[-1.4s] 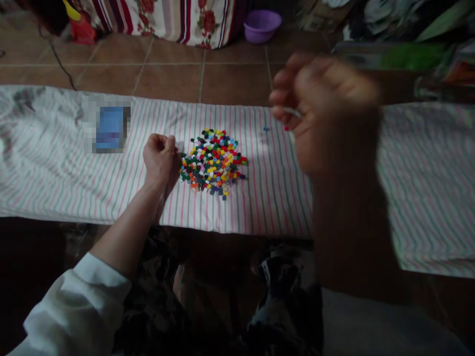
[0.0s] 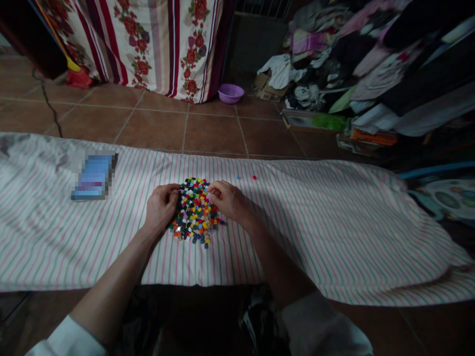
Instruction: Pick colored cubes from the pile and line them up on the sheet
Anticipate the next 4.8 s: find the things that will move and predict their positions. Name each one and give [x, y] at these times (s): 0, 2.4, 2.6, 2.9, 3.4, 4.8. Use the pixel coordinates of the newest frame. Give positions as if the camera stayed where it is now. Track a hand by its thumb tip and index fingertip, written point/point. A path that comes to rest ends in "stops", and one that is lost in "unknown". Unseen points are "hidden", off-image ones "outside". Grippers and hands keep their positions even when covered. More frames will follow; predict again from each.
right hand: [214, 195]/[208, 193] [271, 180]/[267, 177] [274, 179]/[271, 175] [265, 176]/[262, 172] [220, 191]/[213, 191] [223, 189]/[216, 187]

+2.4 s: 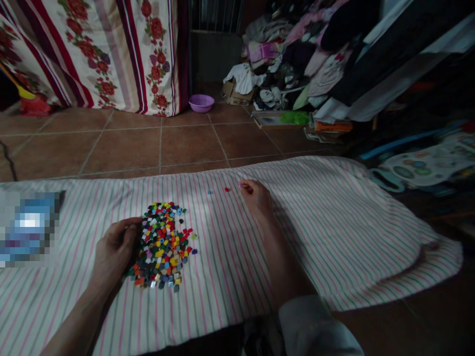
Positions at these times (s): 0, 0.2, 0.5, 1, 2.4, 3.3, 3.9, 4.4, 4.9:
light blue cube: hidden hidden hidden [179, 212] [185, 207] [265, 183] hidden hidden [210, 193]
right hand: [243, 189]/[239, 186] [244, 188]/[242, 184] [233, 188]/[230, 183] [188, 213]/[182, 214] [192, 210]/[184, 209] [265, 187]/[260, 180] [260, 188]/[253, 179] [234, 190]/[228, 185] [212, 195]/[205, 190]

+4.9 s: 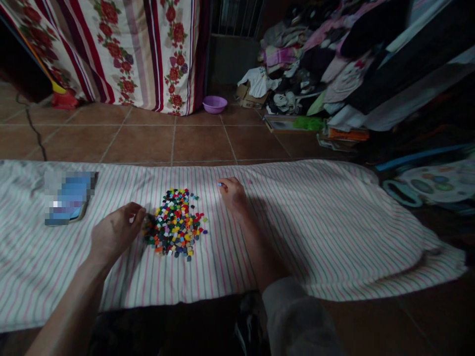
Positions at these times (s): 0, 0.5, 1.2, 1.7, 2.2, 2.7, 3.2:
right hand: [223, 187]/[216, 182] [222, 188]/[216, 181] [217, 190]/[211, 185] [193, 207]/[192, 208] [203, 198]/[201, 198] [243, 188]/[240, 188] [269, 183]/[266, 182]

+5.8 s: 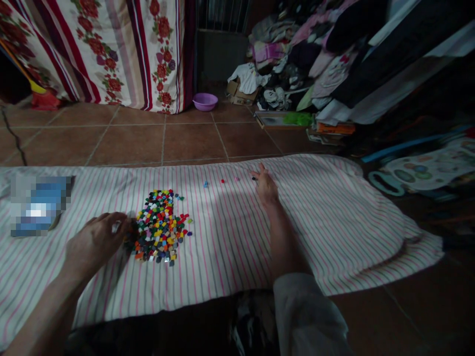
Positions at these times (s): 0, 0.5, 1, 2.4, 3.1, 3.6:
gray cube: hidden hidden hidden hidden [185, 212] [217, 195]
right hand: [266, 171]/[259, 164] [265, 169]/[263, 166] [196, 201]/[190, 203] [177, 214]/[173, 216] [194, 212]/[186, 212] [224, 198]/[217, 196]

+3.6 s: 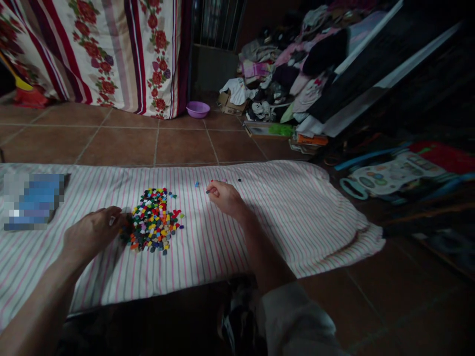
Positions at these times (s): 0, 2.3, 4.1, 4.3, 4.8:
gray cube: [207, 192] [254, 179] stops
dark purple cube: [182, 226] [182, 226] hidden [187, 226] [213, 201]
right hand: [214, 195]/[208, 193] [238, 191]/[235, 186] [186, 236]/[184, 235] [189, 232]/[188, 230] [214, 203]/[215, 203]

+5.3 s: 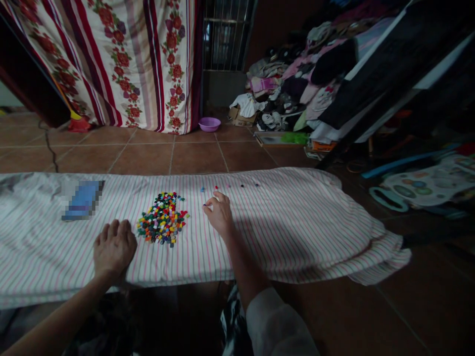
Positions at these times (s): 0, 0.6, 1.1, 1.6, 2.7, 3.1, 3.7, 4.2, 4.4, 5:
lime green cube: [189, 216] [189, 216] [189, 216] [189, 216] hidden hidden hidden [224, 202] [223, 202] [219, 203]
right hand: [206, 206]/[206, 207] [206, 206]/[206, 206] [206, 207]/[206, 205] [193, 213]/[191, 211] [188, 216]/[183, 212] [192, 219]/[183, 212] [194, 214]/[189, 211] [229, 204]/[223, 201] [228, 205]/[222, 202] [222, 205]/[219, 203]

